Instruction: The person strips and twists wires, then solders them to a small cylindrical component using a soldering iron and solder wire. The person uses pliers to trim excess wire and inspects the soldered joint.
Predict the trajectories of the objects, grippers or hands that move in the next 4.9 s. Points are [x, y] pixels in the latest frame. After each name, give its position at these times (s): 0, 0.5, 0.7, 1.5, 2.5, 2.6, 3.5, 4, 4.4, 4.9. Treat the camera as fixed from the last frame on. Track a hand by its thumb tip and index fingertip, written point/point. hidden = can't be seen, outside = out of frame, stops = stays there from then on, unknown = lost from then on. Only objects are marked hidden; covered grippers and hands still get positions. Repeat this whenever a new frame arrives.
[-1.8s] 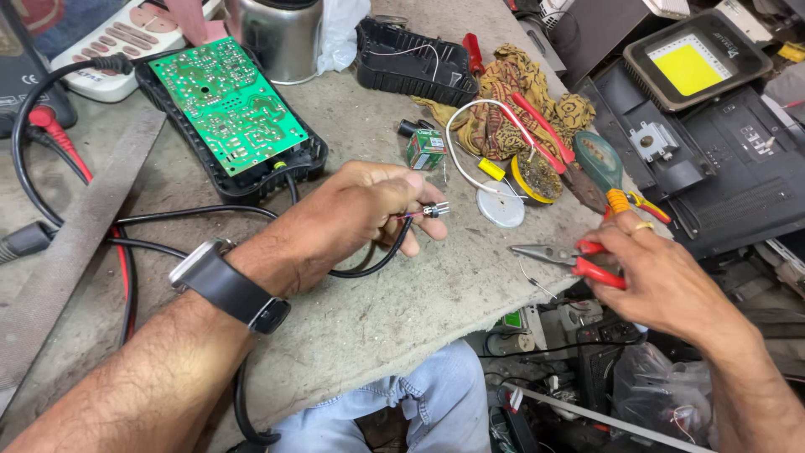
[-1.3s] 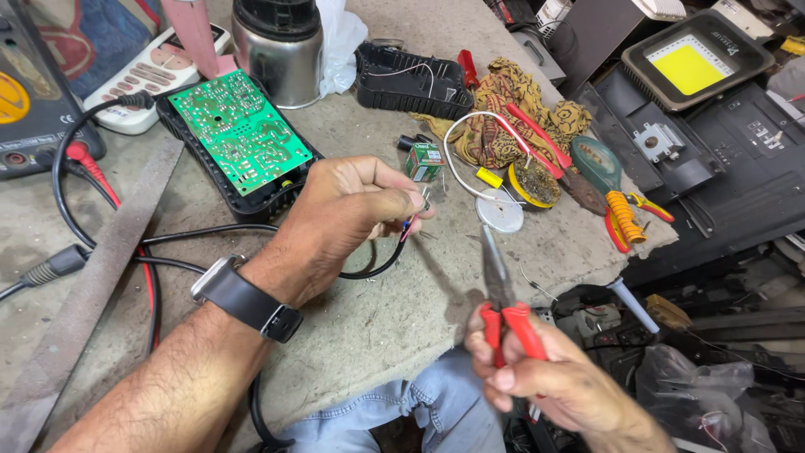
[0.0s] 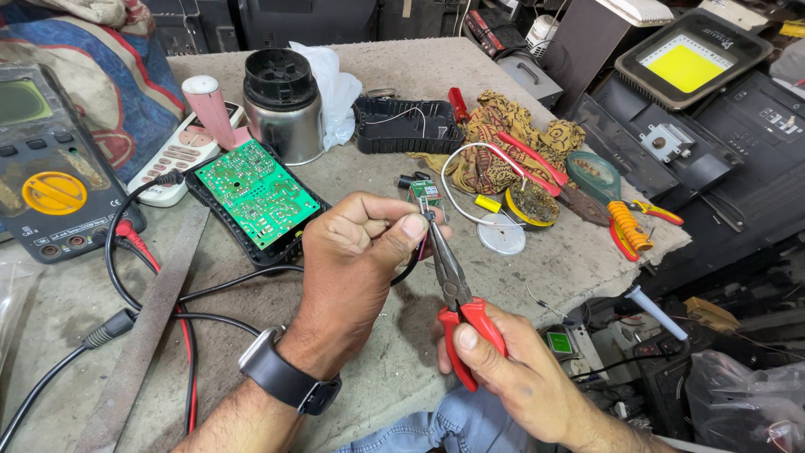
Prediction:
red-handled needle-nose pliers: [460, 306] [458, 303] [465, 303] [512, 299] [592, 244] stops
red and yellow wire cutters: [629, 216] [629, 216] [629, 216] [629, 216] [629, 216] [640, 216] [589, 246] [545, 273] [471, 311] [462, 305]
black cable with stripped wire ends: [402, 276] [406, 267] [407, 266] [394, 294] [354, 337] [359, 334] [382, 322] [319, 258] stops
small cylindrical connector: [425, 214] [422, 215] [424, 218] [431, 231] [409, 281] [408, 281] [414, 268] stops
left hand: [416, 220]/[416, 214] [414, 220]/[412, 214] [414, 224]/[412, 217] [418, 236]/[420, 225] [400, 284]/[405, 287] [394, 284]/[399, 287] [392, 269]/[403, 264] [398, 269]/[398, 264] [397, 277]/[401, 278] [396, 281]/[393, 278]
right hand: [463, 330]/[446, 352] [465, 323]/[447, 357] [463, 324]/[463, 361] [506, 332]/[487, 341] [636, 222]/[664, 230] [659, 207]/[685, 208] unknown

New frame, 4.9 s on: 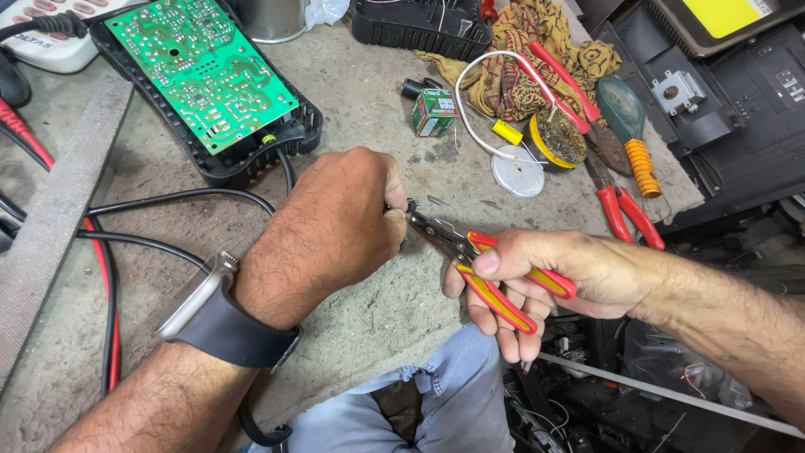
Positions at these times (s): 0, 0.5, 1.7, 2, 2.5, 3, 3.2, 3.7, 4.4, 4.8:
red and yellow wire cutters: [479, 255] [472, 252] [474, 252] [564, 237] [610, 152] [614, 146] stops
black cable with stripped wire ends: [288, 174] [287, 177] [287, 176] [351, 272] [348, 266] [354, 257] [360, 244] [328, 221] stops
small cylindrical connector: [411, 206] [411, 208] [410, 210] [411, 211] [420, 201] [433, 198] [446, 187] [435, 189] [443, 235] [440, 247]
left hand: [390, 214]/[386, 210] [392, 219]/[385, 212] [386, 220]/[381, 215] [383, 208]/[386, 204] [401, 204]/[393, 202] [401, 179]/[393, 178] [383, 150]/[395, 131] [488, 297]/[470, 269] [451, 259]/[442, 234] [443, 266]/[430, 257]
right hand: [486, 255]/[459, 296] [477, 246]/[458, 294] [478, 276]/[504, 294] [546, 287]/[557, 208] [563, 151]/[624, 88] [430, 215]/[438, 189] [448, 203]/[454, 183] [442, 208]/[436, 185] [466, 233]/[460, 217] [456, 249]/[457, 234]

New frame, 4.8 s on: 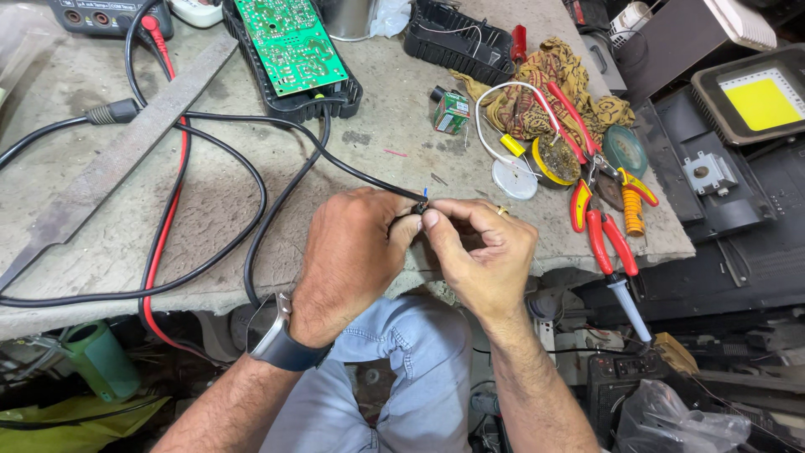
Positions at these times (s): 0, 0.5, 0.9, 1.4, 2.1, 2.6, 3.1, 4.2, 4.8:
right hand: [433, 214]/[437, 203] [433, 209]/[436, 207] [463, 207]/[457, 203] [457, 219]/[463, 204] [440, 220]/[450, 212] [438, 220]/[444, 210] [434, 220]/[440, 210] [434, 221]/[436, 214] [439, 225]/[448, 214]

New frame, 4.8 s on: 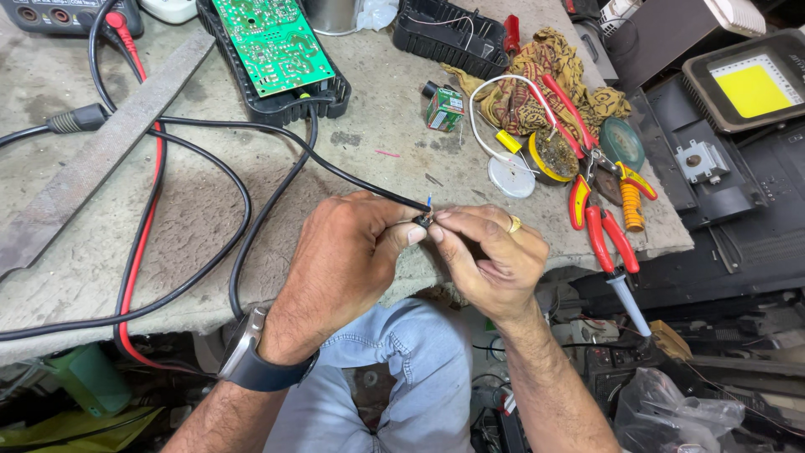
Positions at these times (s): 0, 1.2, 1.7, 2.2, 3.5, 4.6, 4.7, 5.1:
black cable with stripped wire ends: [333, 169] [331, 170] [329, 173] [322, 183] [330, 190] stops
small cylindrical connector: [424, 221] [426, 224] [423, 228] [407, 218] [421, 238] stops
thin metal pin: hidden hidden hidden hidden [449, 226] [438, 238] [437, 238] [433, 244]
left hand: [420, 235]/[418, 217] [417, 236]/[413, 228] [414, 239]/[412, 228] [408, 233]/[413, 209] [427, 255]/[424, 225] [422, 253]/[419, 233] stops
right hand: [437, 228]/[446, 217] [440, 231]/[447, 221] [439, 233]/[447, 220] [464, 187]/[474, 182] [464, 236]/[465, 218] [447, 245]/[485, 227] [447, 246]/[485, 228] [443, 250]/[475, 245]

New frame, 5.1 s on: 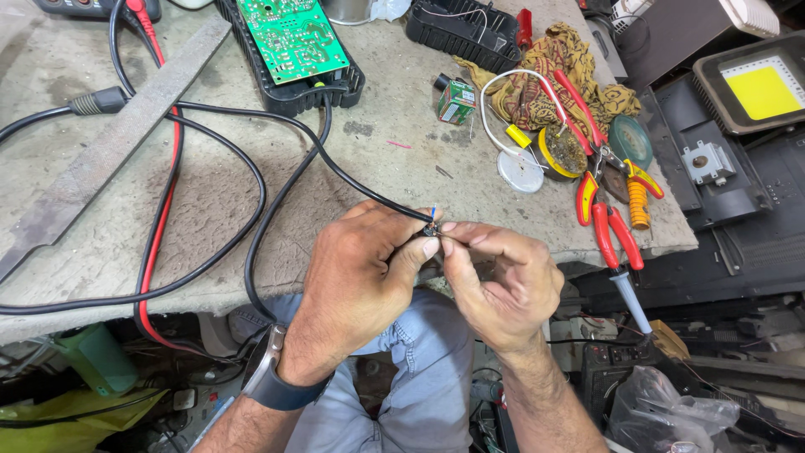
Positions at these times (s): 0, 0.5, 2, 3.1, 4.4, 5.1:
right hand: [451, 241]/[483, 236] [443, 239]/[466, 240] [444, 239]/[457, 236] [441, 237]/[445, 235] stops

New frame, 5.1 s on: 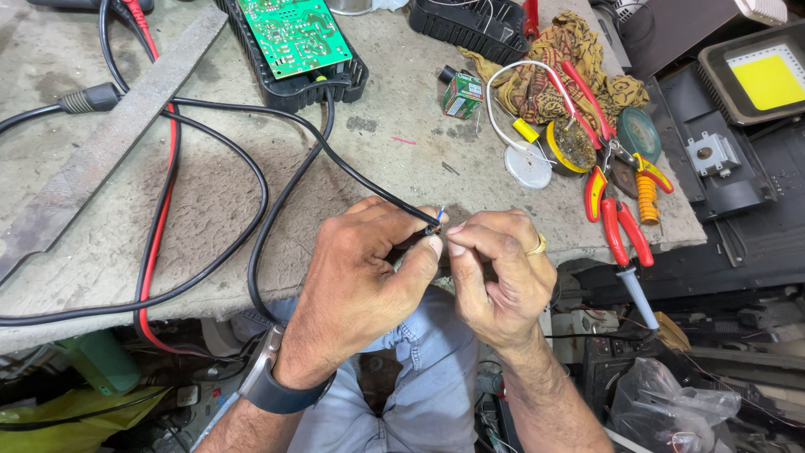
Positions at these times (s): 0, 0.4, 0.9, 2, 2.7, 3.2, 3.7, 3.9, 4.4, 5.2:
black cable with stripped wire ends: [348, 170] [347, 167] [344, 174] [340, 170] [340, 171] [336, 165] [320, 157] [317, 159] [335, 179] [340, 182]
small cylindrical connector: [431, 230] [432, 231] [434, 228] [432, 225] [430, 226] [425, 220] [411, 212] [411, 210] [426, 216] [429, 220]
thin metal pin: hidden hidden [480, 229] [446, 227] [441, 227] [469, 210] hidden hidden hidden hidden
left hand: [426, 245]/[433, 230] [423, 249]/[426, 238] [436, 245]/[431, 223] [436, 237]/[432, 219] [434, 238]/[433, 219] [427, 236]/[429, 212] [399, 220]/[417, 206] [396, 219]/[417, 205] [423, 233]/[432, 209] [424, 234]/[433, 210]
right hand: [454, 236]/[459, 232] [448, 243]/[452, 239] [477, 240]/[489, 226] [468, 237]/[467, 225] [463, 235]/[459, 224] [482, 220]/[476, 205] [469, 211]/[466, 198] [477, 202]/[479, 192] [462, 225]/[466, 213] [449, 229]/[454, 218]

